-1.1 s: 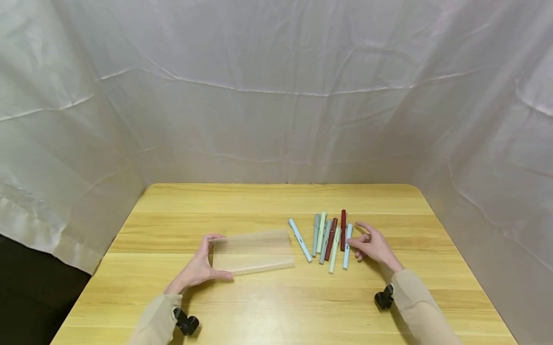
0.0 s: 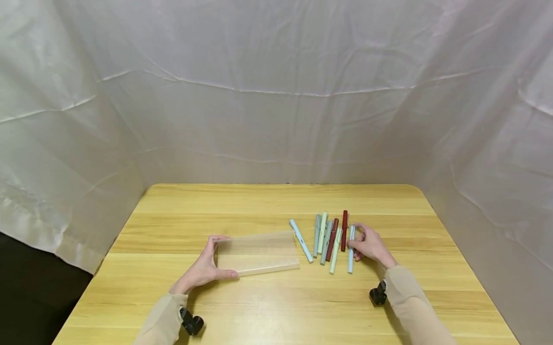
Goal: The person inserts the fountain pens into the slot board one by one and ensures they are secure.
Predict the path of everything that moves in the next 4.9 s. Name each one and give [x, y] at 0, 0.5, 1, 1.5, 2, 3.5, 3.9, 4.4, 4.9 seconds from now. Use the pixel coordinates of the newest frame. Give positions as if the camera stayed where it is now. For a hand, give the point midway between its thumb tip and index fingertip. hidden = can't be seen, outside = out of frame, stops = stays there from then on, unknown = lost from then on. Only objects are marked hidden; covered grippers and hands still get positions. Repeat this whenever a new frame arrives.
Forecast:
light blue fountain pen: [352, 249] [355, 251] [353, 249] [350, 246] [340, 243] [301, 237] [298, 239] [293, 239] [292, 239]
right hand: [352, 234] [357, 235] [357, 232] [359, 230] [349, 228] [306, 223] [300, 226] [294, 227] [292, 226]

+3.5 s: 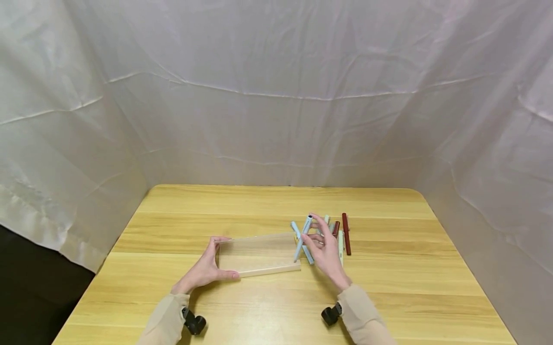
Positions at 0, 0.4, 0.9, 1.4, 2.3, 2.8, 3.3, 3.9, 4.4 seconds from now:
right hand: [307, 225] [301, 228] [295, 228] [293, 228] [291, 227] [293, 227] [292, 228] [301, 232] [315, 234]

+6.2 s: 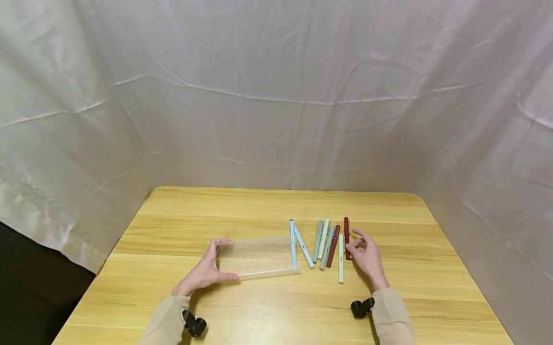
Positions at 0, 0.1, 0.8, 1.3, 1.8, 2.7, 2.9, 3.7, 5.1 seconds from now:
dark red fountain pen: [347, 238] [348, 240] [351, 248] [351, 253] [355, 257] [358, 257] [358, 256] [358, 253] [343, 245]

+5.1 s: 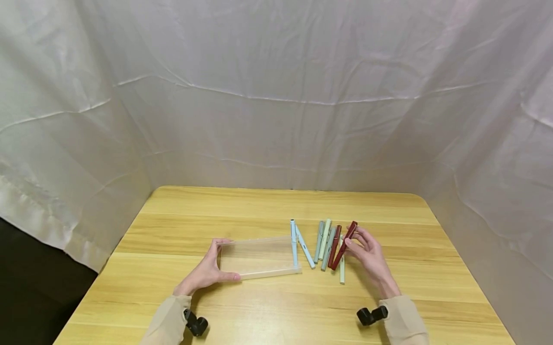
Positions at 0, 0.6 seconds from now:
dark red fountain pen: [344, 245] [330, 244]
right hand: [349, 234] [336, 233]

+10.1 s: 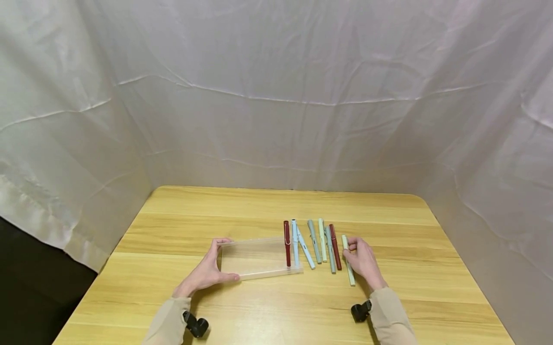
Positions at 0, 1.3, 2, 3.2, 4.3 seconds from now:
pale green fountain pen: [348, 260] [352, 259] [352, 259] [342, 250] [318, 238]
right hand: [347, 247] [349, 243] [351, 241] [344, 234] [319, 226]

